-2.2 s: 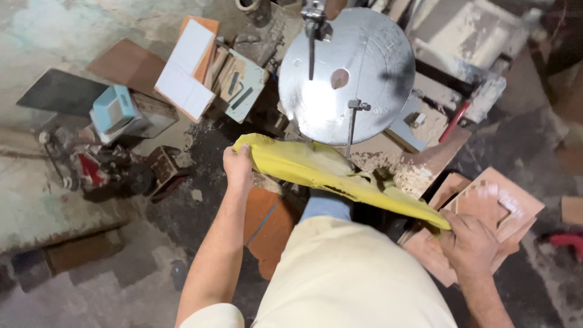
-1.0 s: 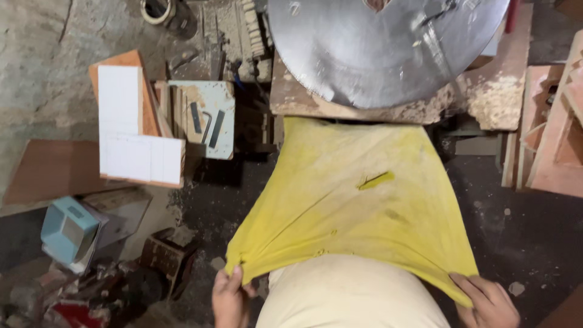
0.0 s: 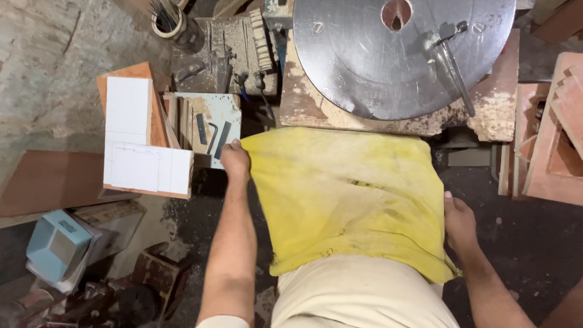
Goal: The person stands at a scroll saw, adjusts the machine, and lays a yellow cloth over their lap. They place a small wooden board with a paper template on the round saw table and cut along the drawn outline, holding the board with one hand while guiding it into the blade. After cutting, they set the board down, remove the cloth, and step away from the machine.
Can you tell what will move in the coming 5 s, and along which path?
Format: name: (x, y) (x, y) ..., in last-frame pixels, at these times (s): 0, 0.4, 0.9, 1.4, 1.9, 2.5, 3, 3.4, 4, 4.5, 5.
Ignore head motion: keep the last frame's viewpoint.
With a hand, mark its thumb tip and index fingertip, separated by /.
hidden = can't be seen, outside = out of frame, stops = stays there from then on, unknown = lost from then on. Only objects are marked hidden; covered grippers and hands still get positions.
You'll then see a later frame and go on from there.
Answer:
yellow cloth: (351, 196) (357, 198) (361, 203) (360, 199) (367, 192) stops
metal socket wrench: (450, 66) (450, 66) (450, 66) (450, 66) (451, 38) (410, 155) (381, 142) (398, 113) (425, 65) (449, 21) (464, 11)
left hand: (238, 132)/(240, 142) (278, 241)/(271, 226) (267, 281)/(267, 275) (300, 135)/(296, 132) (325, 98)/(319, 95) (324, 100)/(320, 104) (324, 110)/(326, 109) (330, 106)/(326, 97) (368, 63)/(368, 64) (370, 51)/(384, 36) (382, 15)/(379, 20)
right hand: (446, 185)/(435, 193) (443, 275)/(450, 248) (465, 298)/(464, 289) (479, 158)/(489, 149) (431, 53)/(451, 23) (416, 127)/(414, 127) (375, 120)/(383, 106) (407, 71)/(404, 54) (458, 22)/outside (477, 24)/outside (493, 6)/outside

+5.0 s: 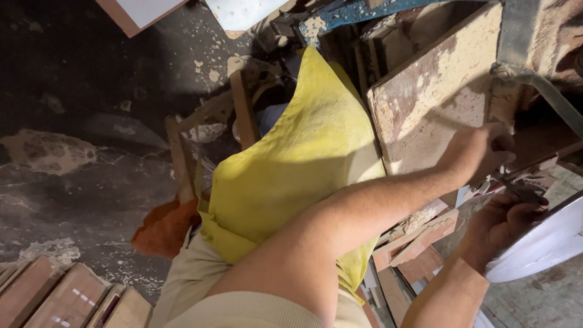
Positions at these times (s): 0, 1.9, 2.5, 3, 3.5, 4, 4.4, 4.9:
red-handled pliers: hidden hidden hidden hidden hidden (497, 171) (486, 163) (514, 184)
thin saw blade: hidden outside (574, 200) (572, 213) (576, 233) stops
left hand: (535, 146)/(525, 139) (547, 241)/outside (556, 201)/outside (550, 208)/(578, 201) outside outside outside outside
right hand: (525, 203)/(540, 206) outside outside outside outside (501, 180)/(496, 182) (494, 171)/(488, 173) (510, 196)/(507, 193)

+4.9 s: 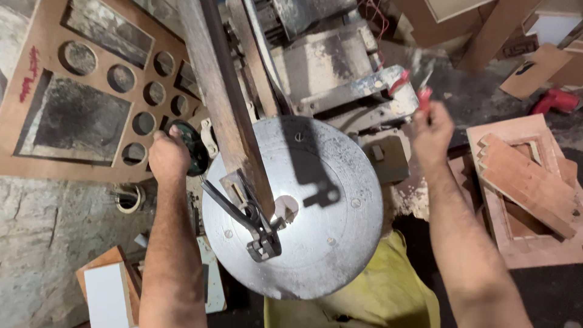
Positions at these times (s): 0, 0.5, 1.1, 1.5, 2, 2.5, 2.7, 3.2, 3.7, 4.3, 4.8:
red-handled pliers: (414, 89) (441, 98) (488, 229) (416, 265) (369, 276) (352, 286) (349, 286) (345, 289) (331, 295) (345, 300) (323, 252)
left hand: (176, 125)/(170, 140) (176, 123)/(169, 137) (197, 145)/(178, 147) (185, 130)/(181, 137) (186, 124)/(177, 130) (188, 137)/(182, 147) (188, 136)/(181, 145) (190, 139)/(186, 146) (189, 139)/(183, 145) (185, 179)/(167, 179) (257, 214)/(246, 208)
right hand: (417, 105)/(416, 106) (450, 116)/(433, 125) (479, 289)/(454, 252) (420, 307)/(401, 265) (384, 311)/(373, 293) (362, 299)/(354, 297) (359, 290)/(334, 276) (349, 287)/(327, 265) (326, 284)/(312, 266) outside/(355, 326) (354, 309)/(323, 288)

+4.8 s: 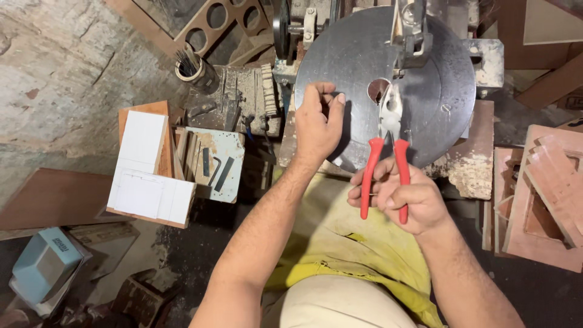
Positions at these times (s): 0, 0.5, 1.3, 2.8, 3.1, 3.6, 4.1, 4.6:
red-handled pliers: (389, 146) (404, 136) (397, 137) (528, 97) (499, 61) (483, 77) (484, 94) (484, 94)
left hand: (340, 96)/(330, 88) (341, 96)/(332, 89) (341, 95)/(333, 90) (339, 100)/(331, 97) (337, 105)/(329, 103) (337, 104)/(329, 101) (336, 97)/(330, 94) (271, 166)/(264, 166)
right hand: (394, 204)/(375, 177) (415, 189)/(412, 166) (406, 194)/(390, 167) (509, 97)/(521, 89) (484, 59)/(491, 54) (487, 87)/(486, 80) (431, 136)/(449, 100) (464, 159)/(466, 147)

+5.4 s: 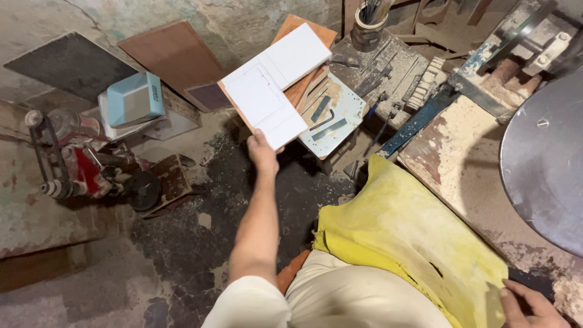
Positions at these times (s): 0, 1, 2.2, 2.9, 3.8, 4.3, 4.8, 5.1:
L-shaped board with paper template: (269, 84) (505, 224) (552, 209) (558, 207) (563, 200) (569, 199) (568, 191) (570, 185)
left hand: (254, 127)/(263, 129) (388, 205)/(389, 211) (451, 208)/(446, 166) (456, 207)/(452, 164) (458, 204)/(452, 163) (461, 204)/(453, 162) (464, 195)/(460, 155) (469, 192)/(468, 151)
right hand: (501, 286)/(508, 281) (508, 281)/(581, 231) (561, 262)/outside (562, 260)/outside (571, 257)/outside (573, 254)/outside (575, 250)/outside (577, 247)/outside

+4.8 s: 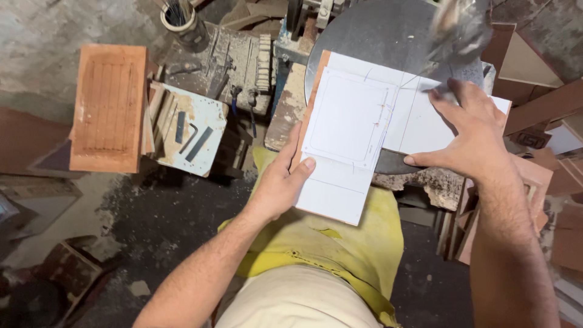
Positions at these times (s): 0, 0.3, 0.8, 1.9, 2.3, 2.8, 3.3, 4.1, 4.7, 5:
L-shaped board with paper template: (375, 123) (374, 117) (377, 114) (381, 104) (383, 95) (386, 90) (387, 82) (389, 75) stops
left hand: (311, 162)/(297, 126) (312, 158)/(299, 120) (315, 155)/(300, 117) (318, 143)/(303, 107) (319, 136)/(304, 101) (322, 131)/(306, 94) (324, 123)/(308, 85) (328, 115)/(308, 80) (329, 114)/(309, 77) (328, 110)/(308, 73)
right hand: (411, 163)/(431, 99) (412, 160)/(432, 98) (414, 157)/(435, 92) (416, 147)/(438, 83) (419, 141)/(440, 82) (421, 137)/(442, 73) (421, 130)/(439, 72) (426, 122)/(441, 72) (422, 117)/(447, 51) (423, 114)/(442, 52)

